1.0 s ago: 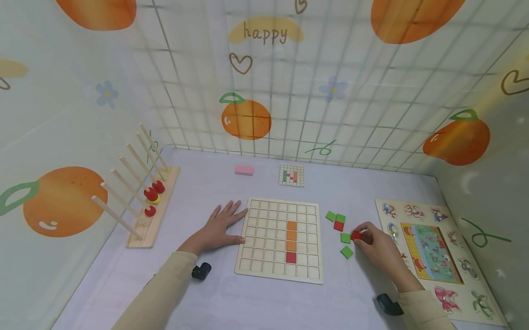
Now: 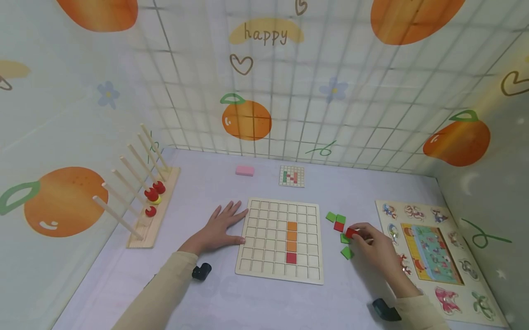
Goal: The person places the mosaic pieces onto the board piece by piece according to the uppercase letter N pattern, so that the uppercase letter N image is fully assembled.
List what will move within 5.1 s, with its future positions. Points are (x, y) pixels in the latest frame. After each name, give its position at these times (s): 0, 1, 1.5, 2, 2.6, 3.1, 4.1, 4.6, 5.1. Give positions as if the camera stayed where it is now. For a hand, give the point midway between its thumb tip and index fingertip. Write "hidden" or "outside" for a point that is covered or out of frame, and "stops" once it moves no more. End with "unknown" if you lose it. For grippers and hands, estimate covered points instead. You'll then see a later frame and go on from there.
red square mosaic tile: (351, 233) (329, 236) (316, 238) (301, 241) (285, 244) (280, 245) stops
right hand: (349, 231) (328, 236) (314, 238) (299, 240) (283, 244) (277, 246) stops

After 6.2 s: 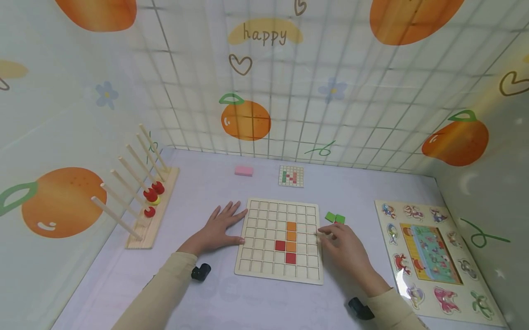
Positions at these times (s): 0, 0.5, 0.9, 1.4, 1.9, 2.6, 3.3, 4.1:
red square mosaic tile: hidden (338, 226) (338, 226) (331, 232) (330, 234) (328, 233) (320, 231) (294, 232)
right hand: (318, 235) (333, 228) (334, 227) (329, 231) (327, 234) (325, 232) (317, 230) (292, 232)

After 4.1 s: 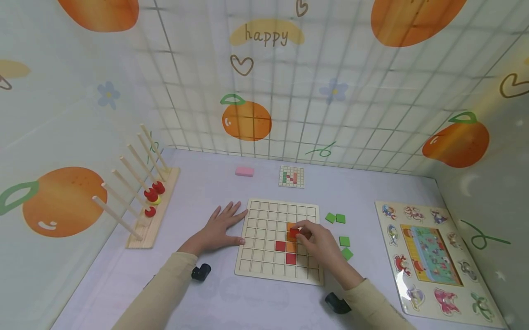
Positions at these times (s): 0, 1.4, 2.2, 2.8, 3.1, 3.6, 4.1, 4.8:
red square mosaic tile: (294, 233) (270, 235) stops
right hand: (292, 233) (268, 234) (268, 235) (269, 234) (273, 234) (290, 234) (314, 226) (327, 218)

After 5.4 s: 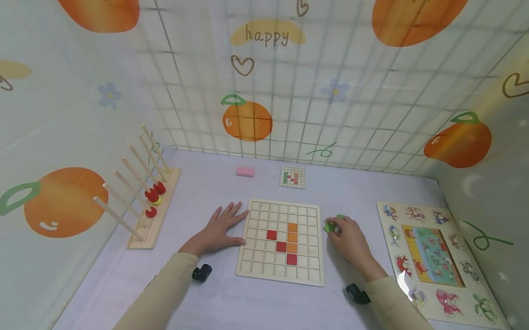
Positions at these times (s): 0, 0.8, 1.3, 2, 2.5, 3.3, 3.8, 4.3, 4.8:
green square mosaic tile: (329, 227) (327, 229) (324, 227) (309, 229) (298, 229) (279, 226) (270, 224) (264, 224) (262, 224)
right hand: (327, 227) (325, 228) (323, 225) (308, 228) (298, 228) (277, 224) (268, 222) (263, 222) (260, 224)

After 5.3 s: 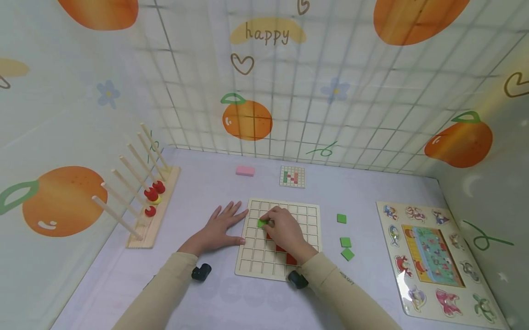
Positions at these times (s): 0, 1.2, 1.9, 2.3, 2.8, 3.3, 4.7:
green square mosaic tile: (348, 254) (348, 254) (348, 254) (348, 254) (348, 253) (348, 253) (331, 241)
right hand: (260, 224) (264, 222) (285, 229) (301, 234) (328, 242) (343, 253) (329, 240)

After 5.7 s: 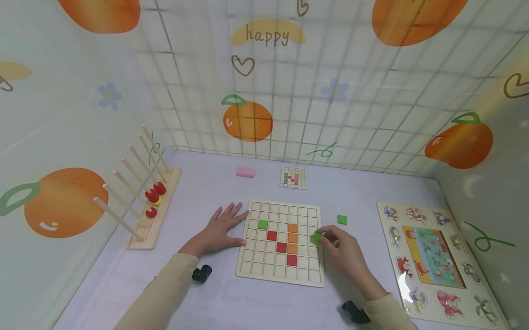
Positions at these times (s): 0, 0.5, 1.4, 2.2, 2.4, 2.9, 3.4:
green square mosaic tile: (318, 237) (302, 236) (276, 235) (263, 234) stops
right hand: (317, 235) (301, 234) (275, 233) (261, 232) stops

